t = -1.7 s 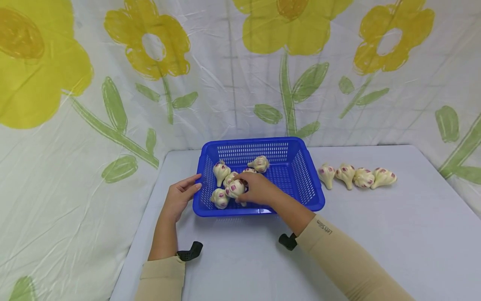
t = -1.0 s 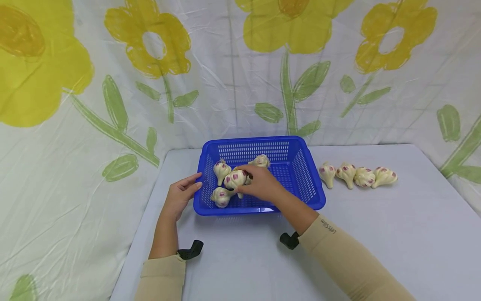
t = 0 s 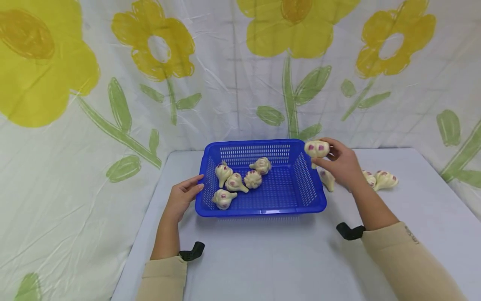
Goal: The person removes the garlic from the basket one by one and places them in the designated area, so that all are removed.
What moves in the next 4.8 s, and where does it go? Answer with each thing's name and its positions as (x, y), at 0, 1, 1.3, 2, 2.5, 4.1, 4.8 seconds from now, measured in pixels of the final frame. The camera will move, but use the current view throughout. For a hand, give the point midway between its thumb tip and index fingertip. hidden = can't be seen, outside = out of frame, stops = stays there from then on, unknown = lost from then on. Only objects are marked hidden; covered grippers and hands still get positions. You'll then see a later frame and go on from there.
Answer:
white garlic bulb with purple marks: (316, 150) (414, 166) (413, 178) (407, 183) stops
right hand: (313, 149) (409, 162) (409, 174) (407, 180) (407, 180) (408, 151) (309, 143)

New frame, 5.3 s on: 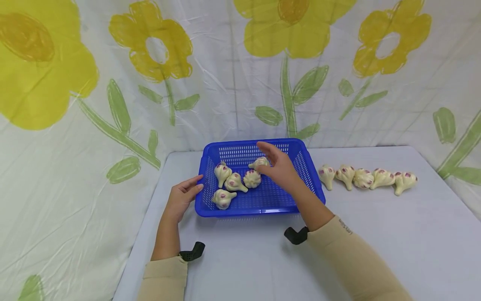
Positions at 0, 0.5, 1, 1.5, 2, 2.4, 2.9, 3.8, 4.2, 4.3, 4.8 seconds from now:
white garlic bulb with purple marks: (222, 199) (222, 199) (222, 199) (220, 198) (220, 200) (220, 201) (220, 201) (218, 187) (220, 177) (222, 174) (262, 158)
right hand: (254, 154) (221, 167) (215, 186) (216, 195) (215, 199) (216, 200) (216, 200) (214, 188) (216, 177) (218, 175) (260, 159)

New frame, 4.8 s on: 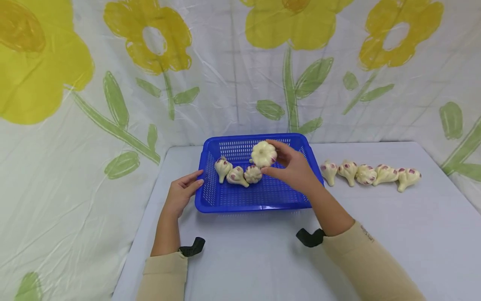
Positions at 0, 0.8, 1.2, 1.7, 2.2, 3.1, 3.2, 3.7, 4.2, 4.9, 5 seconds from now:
white garlic bulb with purple marks: (263, 155) (339, 165) (334, 181) (333, 187) stops
right hand: (261, 155) (337, 163) (332, 179) (330, 186) (327, 187) (327, 185) (327, 185) (327, 186) (326, 186) (330, 179) (331, 175)

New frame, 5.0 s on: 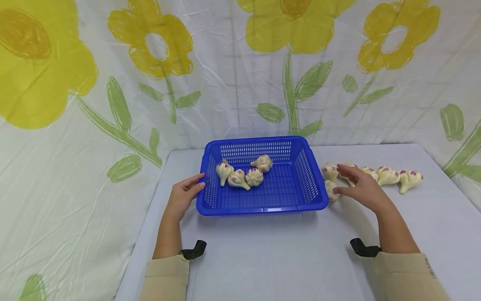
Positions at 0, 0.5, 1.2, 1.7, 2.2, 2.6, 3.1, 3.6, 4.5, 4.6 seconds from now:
right hand: (332, 177) (311, 163) (258, 168) (246, 172) (248, 175) (250, 178) (252, 180) (252, 183) (249, 182) (248, 180)

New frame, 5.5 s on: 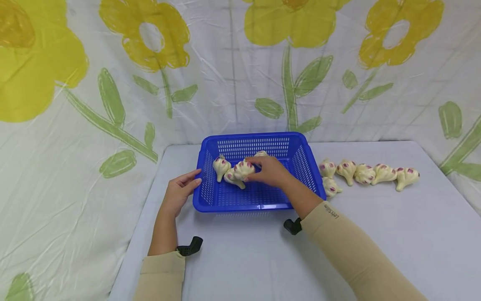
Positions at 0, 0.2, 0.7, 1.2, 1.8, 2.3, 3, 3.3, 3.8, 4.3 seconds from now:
white garlic bulb with purple marks: (244, 170) (244, 169) (242, 166) (241, 165) (268, 161) (327, 157) (354, 177) (352, 183) stops
right hand: (241, 170) (241, 169) (238, 167) (239, 166) (266, 163) (323, 159) (355, 179) (353, 184) stops

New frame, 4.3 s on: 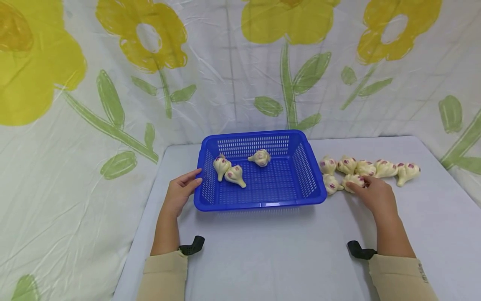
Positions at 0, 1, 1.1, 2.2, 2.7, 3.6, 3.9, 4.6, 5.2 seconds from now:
right hand: (353, 180) (355, 174) (353, 170) (286, 151) (245, 160) (225, 167) (226, 173) (229, 179) (227, 178)

